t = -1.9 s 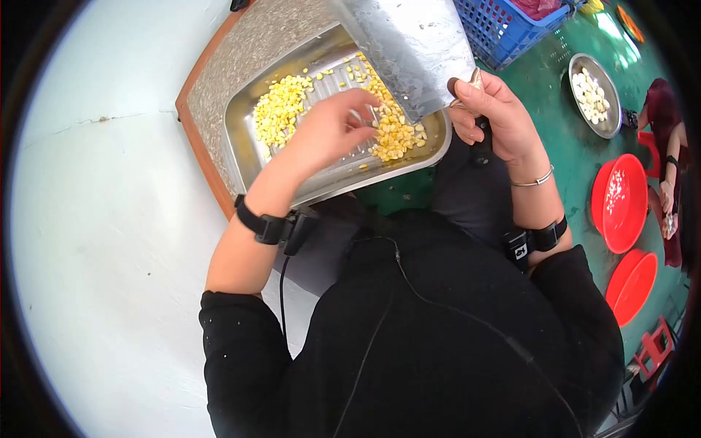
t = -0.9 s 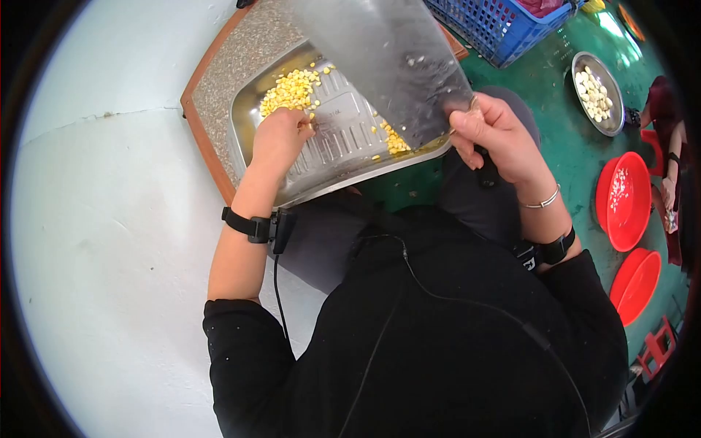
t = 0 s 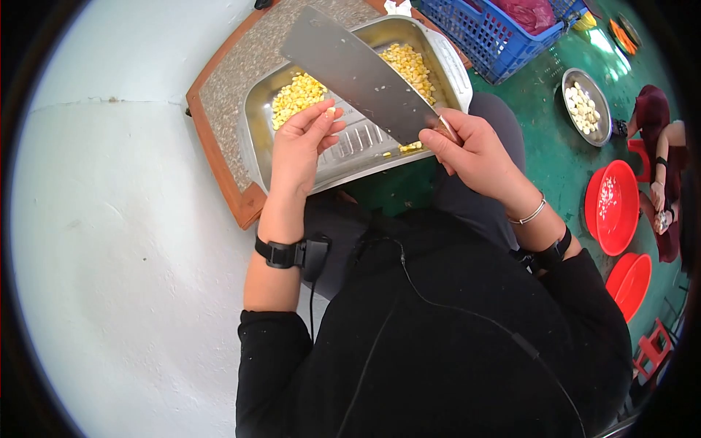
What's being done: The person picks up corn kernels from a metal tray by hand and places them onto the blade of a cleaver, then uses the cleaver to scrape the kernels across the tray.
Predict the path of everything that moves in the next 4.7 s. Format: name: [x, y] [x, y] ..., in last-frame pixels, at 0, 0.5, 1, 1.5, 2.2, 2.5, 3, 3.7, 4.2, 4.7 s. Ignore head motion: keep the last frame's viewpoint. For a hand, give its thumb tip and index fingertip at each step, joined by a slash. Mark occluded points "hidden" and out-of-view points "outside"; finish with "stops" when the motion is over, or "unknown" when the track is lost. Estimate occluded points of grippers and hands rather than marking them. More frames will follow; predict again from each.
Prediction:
steel cleaver: [375, 85] [342, 119] [347, 136] [336, 148] [392, 78] [389, 82] [383, 88] [368, 109] [361, 120] [353, 128]
yellow corn kernel: [331, 109] [328, 125] [333, 128] [347, 133] hidden hidden hidden hidden hidden hidden
yellow corn kernel: hidden hidden hidden hidden [319, 129] [320, 130] [320, 134] [346, 121] [351, 126] [365, 135]
left hand: [332, 114]/[332, 104] [319, 133]/[320, 122] [323, 138]/[327, 123] [337, 146]/[342, 127] [312, 138]/[308, 128] [320, 140]/[315, 129] [317, 140]/[313, 138] [342, 127]/[343, 120] [342, 129]/[350, 124] [357, 136]/[362, 131]
right hand: [423, 135]/[432, 144] [407, 153]/[400, 135] [409, 160]/[399, 144] [404, 165]/[392, 145] [436, 134]/[438, 126] [436, 136]/[439, 130] [433, 142]/[435, 133] [423, 151]/[419, 135] [420, 155]/[414, 138] [413, 159]/[407, 143]

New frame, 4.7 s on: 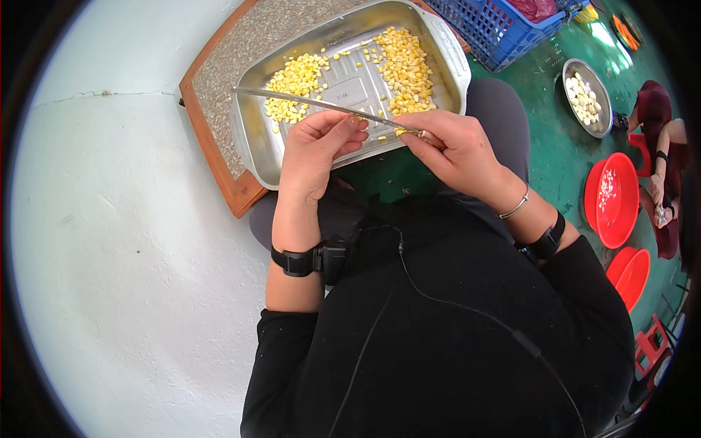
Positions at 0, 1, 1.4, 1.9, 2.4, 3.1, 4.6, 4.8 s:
steel cleaver: [345, 109] [389, 61] [386, 63] [378, 69] [357, 97] [356, 99] [382, 64] [381, 68]
yellow corn kernel: hidden hidden [312, 126] [292, 108] [330, 98] [337, 99] hidden hidden
left hand: [350, 119]/[355, 114] [302, 111]/[301, 102] [306, 129]/[298, 116] [285, 115]/[285, 109] [323, 105]/[326, 94] [328, 106]/[331, 98] [331, 134]/[327, 129] [334, 130]/[329, 121]
right hand: [408, 141]/[401, 125] [438, 114]/[437, 99] [436, 114]/[436, 100] [433, 118]/[432, 103] [417, 135]/[413, 118] [419, 137]/[413, 118] [437, 118]/[436, 102] [433, 120]/[433, 103]

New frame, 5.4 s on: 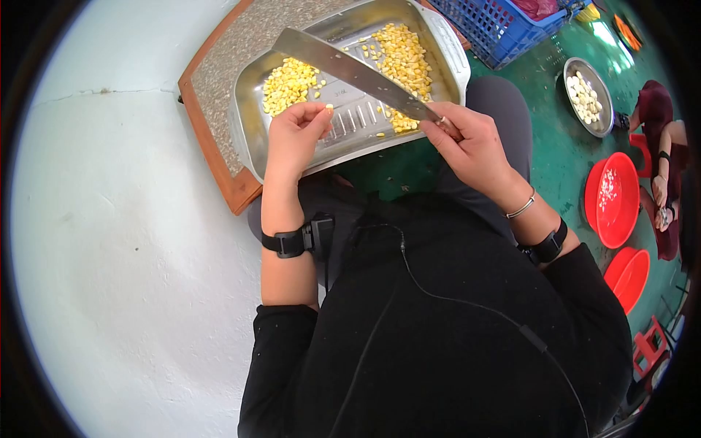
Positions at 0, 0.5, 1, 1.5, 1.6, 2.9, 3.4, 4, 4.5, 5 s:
steel cleaver: [368, 80] [355, 98] [348, 117] [366, 89] [385, 80] [363, 97] [393, 81] [390, 71] [382, 69] [374, 88]
yellow corn kernel: [329, 106] [342, 99] [359, 100] [382, 103] [388, 97] hidden hidden hidden hidden hidden
yellow corn kernel: hidden hidden hidden hidden hidden hidden hidden [301, 116] [343, 98] [364, 92]
left hand: [328, 115]/[326, 115] [339, 103]/[343, 102] [351, 114]/[350, 101] [377, 113]/[374, 107] [383, 109]/[384, 104] [379, 103]/[382, 98] [390, 114]/[391, 107] [297, 119]/[296, 109] [336, 103]/[341, 95] [355, 93]/[363, 84]
right hand: [427, 127]/[425, 111] [421, 135]/[414, 117] [423, 142]/[408, 119] [430, 130]/[423, 109] [435, 123]/[429, 102] [434, 133]/[426, 111] [439, 121]/[432, 98] [441, 118]/[437, 99] [438, 119]/[434, 101] [434, 130]/[429, 111]

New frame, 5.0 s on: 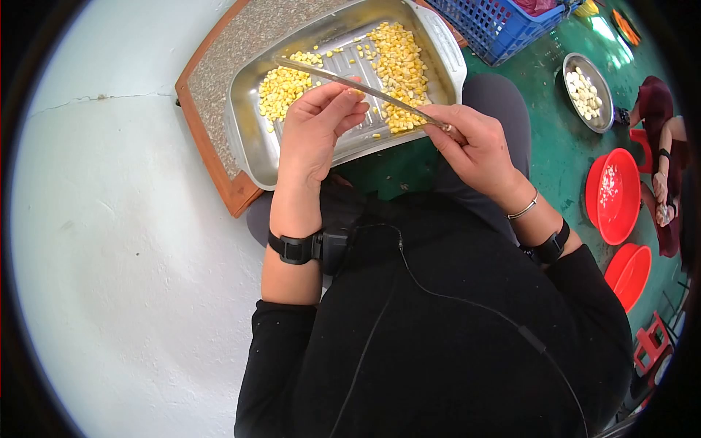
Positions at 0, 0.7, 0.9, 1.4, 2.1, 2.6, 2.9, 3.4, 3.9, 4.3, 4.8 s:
steel cleaver: [368, 90] [357, 97] [359, 96] [378, 62] [386, 64] [365, 86] [368, 87] [366, 84] [368, 68] [378, 64] [406, 52]
yellow corn kernel: [358, 93] [377, 96] [381, 96] hidden hidden hidden hidden hidden hidden hidden hidden
yellow corn kernel: hidden hidden hidden hidden hidden [346, 92] [347, 91] [351, 94] [362, 94] [370, 96] hidden
left hand: [349, 95]/[357, 86] [367, 103]/[372, 90] [373, 103]/[377, 89] [374, 119]/[377, 101] [314, 109]/[310, 104] [334, 98]/[339, 81] [336, 96]/[342, 81] [341, 97]/[345, 89] [354, 96]/[362, 91] [368, 98]/[381, 87] [302, 112]/[299, 101]
right hand: [430, 131]/[424, 112] [426, 135]/[418, 115] [428, 134]/[420, 114] [437, 121]/[434, 101] [442, 120]/[441, 102] [428, 134]/[422, 113] [432, 134]/[424, 114] [430, 134]/[424, 113] [424, 131]/[426, 115] [431, 125]/[432, 112] [450, 116]/[448, 105]

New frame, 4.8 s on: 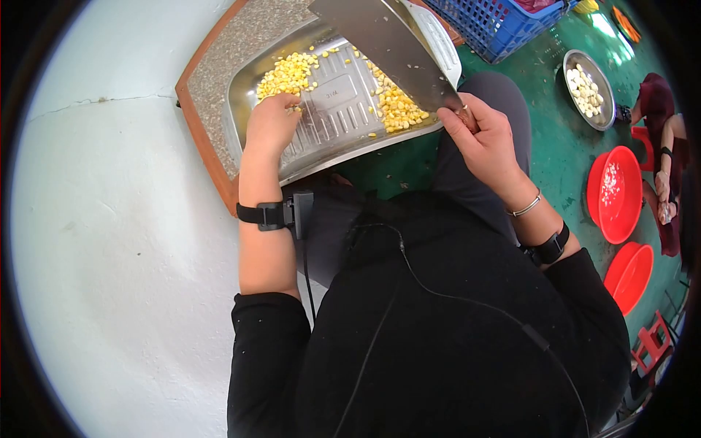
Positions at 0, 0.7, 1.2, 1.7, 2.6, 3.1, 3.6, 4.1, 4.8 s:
steel cleaver: [399, 50] [373, 66] [360, 79] [358, 80] [366, 57] [397, 48] [398, 49] [391, 50] [366, 69]
yellow corn kernel: [297, 108] [319, 98] [342, 88] [348, 92] [368, 95] hidden hidden hidden hidden
yellow corn kernel: hidden hidden hidden hidden hidden hidden [293, 121] [296, 125] [301, 105]
left hand: [299, 112]/[296, 101] [316, 106]/[313, 104] [335, 93]/[340, 82] [342, 93]/[345, 85] [367, 97]/[372, 91] [389, 102]/[394, 97] [293, 127]/[289, 116] [296, 131]/[291, 124] [300, 113]/[299, 102]
right hand: [444, 113]/[442, 103] [427, 122]/[426, 109] [423, 128]/[420, 112] [420, 127]/[417, 108] [421, 121]/[422, 106] [437, 111]/[437, 99] [438, 111]/[437, 100] [437, 113]/[438, 102] [422, 124]/[421, 111]

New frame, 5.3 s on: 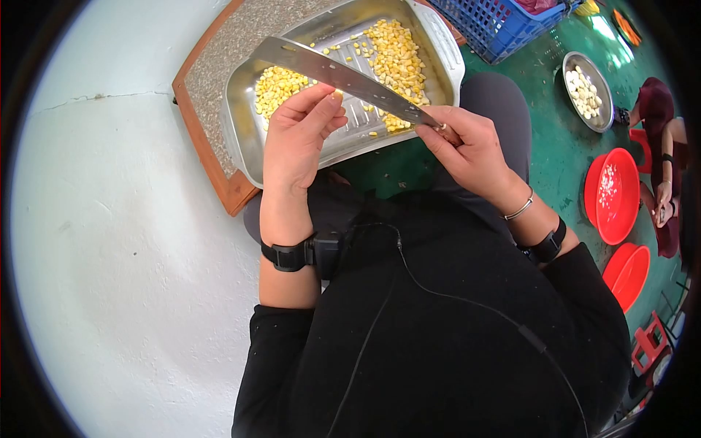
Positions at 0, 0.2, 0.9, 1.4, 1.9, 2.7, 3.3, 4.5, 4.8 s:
steel cleaver: [357, 84] [358, 85] [363, 78] [387, 57] [381, 62] [387, 67] [386, 67] [363, 78] [366, 68]
yellow corn kernel: [337, 95] [341, 96] [379, 108] hidden hidden hidden hidden hidden hidden
yellow corn kernel: hidden hidden hidden [335, 104] [335, 104] [341, 103] [345, 102] [361, 103] [368, 105]
left hand: [329, 98]/[334, 87] [331, 100]/[336, 89] [375, 114]/[378, 99] [331, 109]/[328, 100] [331, 110]/[329, 106] [334, 111]/[330, 110] [343, 107]/[345, 96] [357, 107]/[361, 103] [365, 107]/[366, 101]
right hand: [422, 131]/[416, 113] [423, 134]/[418, 114] [429, 133]/[424, 114] [443, 120]/[442, 104] [437, 122]/[438, 107] [443, 127]/[444, 111] [440, 126]/[440, 111] [429, 134]/[427, 119] [430, 133]/[429, 120]

